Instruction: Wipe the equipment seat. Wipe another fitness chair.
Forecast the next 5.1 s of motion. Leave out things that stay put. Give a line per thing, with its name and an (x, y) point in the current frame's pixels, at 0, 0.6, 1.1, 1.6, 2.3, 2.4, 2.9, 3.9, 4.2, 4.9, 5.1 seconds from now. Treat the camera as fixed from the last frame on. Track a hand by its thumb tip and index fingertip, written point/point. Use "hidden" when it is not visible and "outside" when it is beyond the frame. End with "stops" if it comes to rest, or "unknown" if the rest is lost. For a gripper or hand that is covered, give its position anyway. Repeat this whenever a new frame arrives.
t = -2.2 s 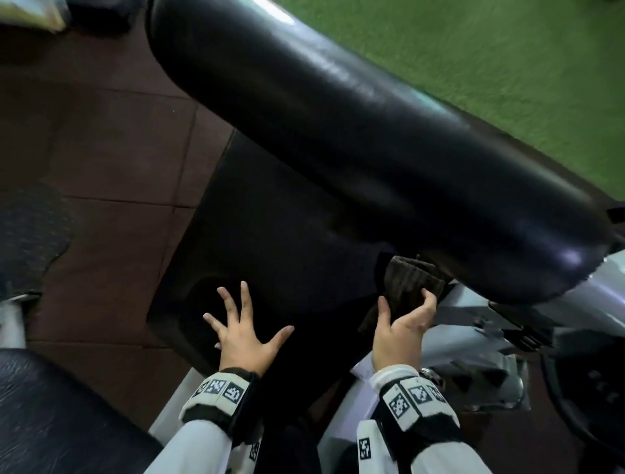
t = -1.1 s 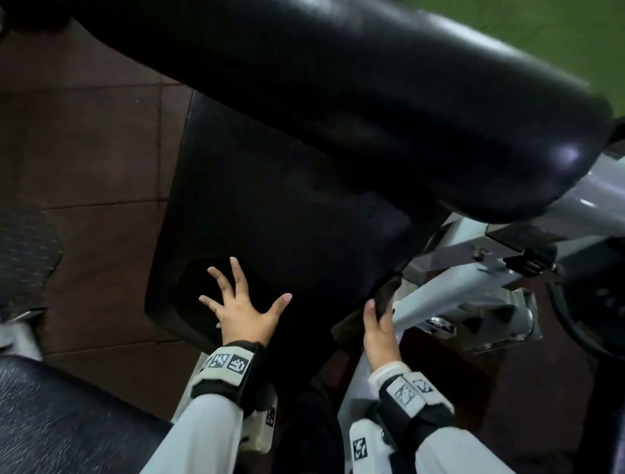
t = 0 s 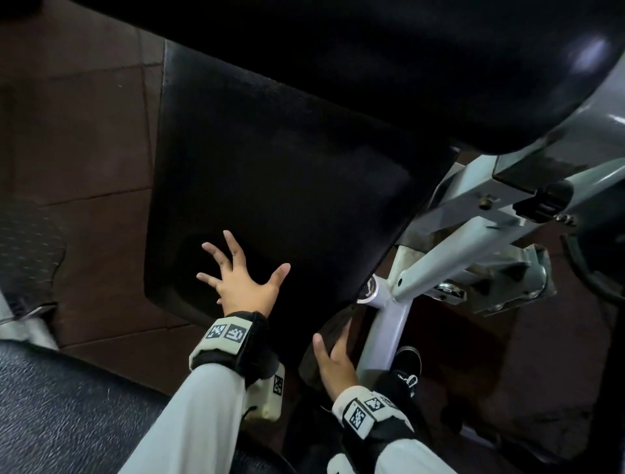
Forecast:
dark brown cleaning cloth: (328, 339) (421, 206) (390, 253) (426, 290) hidden hidden hidden hidden hidden hidden hidden
left hand: (289, 263)/(227, 229) (289, 263)/(228, 229) (288, 263)/(227, 231) (310, 255)/(259, 231) unknown
right hand: (315, 332)/(346, 309) (406, 194)/(426, 186) (375, 256)/(399, 239) (412, 294)/(416, 271) unknown

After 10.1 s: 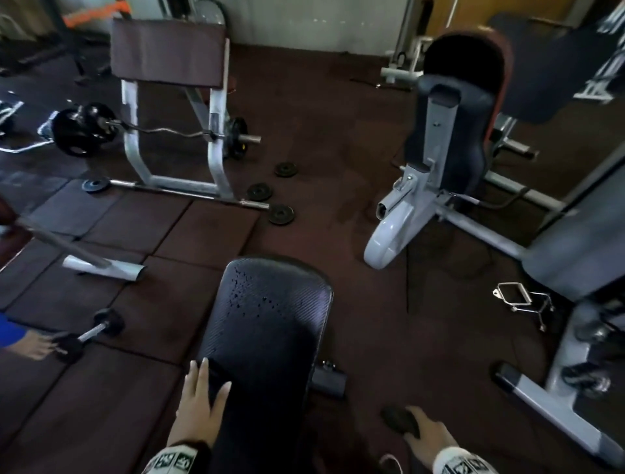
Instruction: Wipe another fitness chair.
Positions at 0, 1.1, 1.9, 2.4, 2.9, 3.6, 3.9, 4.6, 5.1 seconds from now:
dark brown cleaning cloth: hidden (307, 302) (296, 344) (294, 323) (307, 293) (291, 342) (315, 290) (239, 260) (285, 264)

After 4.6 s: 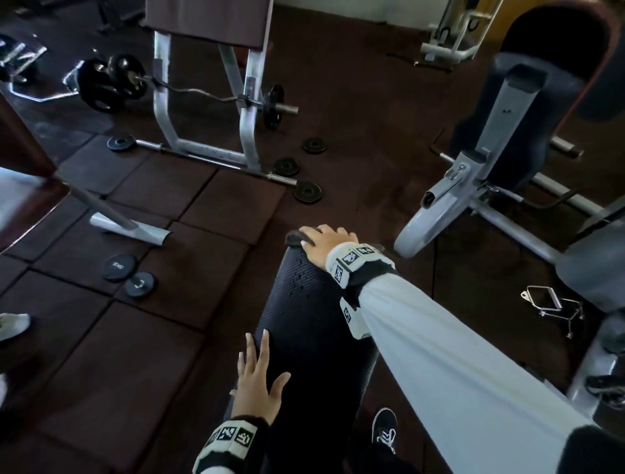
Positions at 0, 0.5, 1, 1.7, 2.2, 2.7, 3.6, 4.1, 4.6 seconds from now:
dark brown cleaning cloth: (305, 239) (354, 249) (308, 250) (328, 248) (326, 323) (310, 278) (281, 284) (267, 314) (258, 339)
left hand: (286, 371)/(263, 332) (285, 375)/(264, 334) (270, 403)/(247, 362) (269, 403)/(248, 363) (269, 403)/(247, 363) (270, 404)/(248, 362) (277, 286)/(268, 262) (270, 296)/(272, 275) (260, 318)/(264, 299)
right hand: (304, 240)/(301, 230) (358, 253)/(358, 238) (280, 264)/(273, 240) (317, 252)/(303, 229) (326, 351)/(298, 336) (290, 306)/(276, 282) (354, 281)/(353, 255) stops

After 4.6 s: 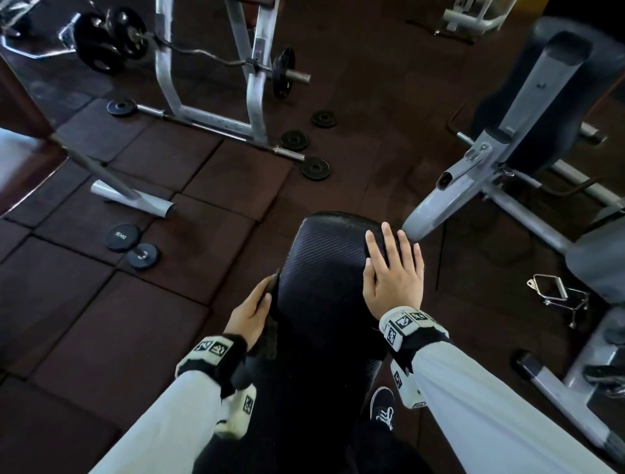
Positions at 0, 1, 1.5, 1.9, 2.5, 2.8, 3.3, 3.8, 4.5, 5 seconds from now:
dark brown cleaning cloth: (268, 318) (258, 364) (275, 326) (255, 381) (272, 360) (260, 358) (264, 368) (289, 363) (305, 390) (354, 378)
left hand: (269, 296)/(274, 276) (254, 347)/(248, 322) (289, 335)/(286, 306) (260, 399)/(267, 368) (286, 381)/(298, 351) (260, 379)/(266, 349) (280, 390)/(286, 359) (303, 363)/(297, 335) (324, 398)/(318, 365) (381, 396)/(378, 362)

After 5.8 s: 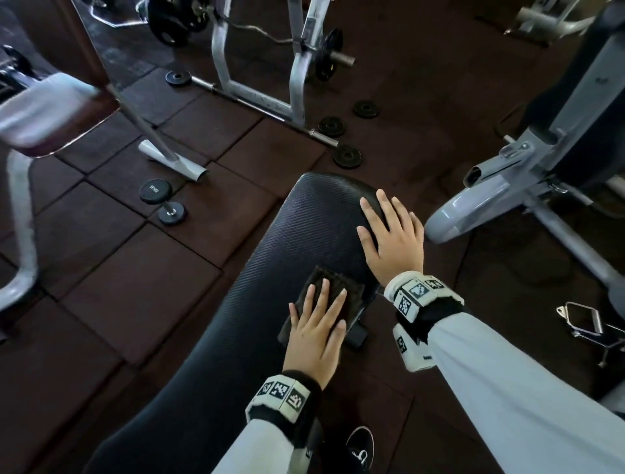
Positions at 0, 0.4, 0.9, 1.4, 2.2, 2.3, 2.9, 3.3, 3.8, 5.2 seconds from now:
dark brown cleaning cloth: (324, 303) (307, 315) (355, 298) (344, 328) (301, 397) (285, 427) (281, 378) (236, 438) (257, 381) (260, 437)
left hand: (344, 323)/(343, 289) (265, 332)/(272, 303) (239, 356)/(239, 323) (238, 357)/(237, 325) (206, 471)/(187, 443) outside/(181, 462) outside stops
right hand: (363, 227)/(366, 201) (318, 302)/(346, 276) (345, 306)/(386, 286) (344, 321)/(375, 305) (296, 397)/(329, 372) (277, 430)/(308, 399) (273, 397)/(286, 353) (238, 457)/(220, 430) (254, 406)/(251, 371) (272, 462)/(253, 435)

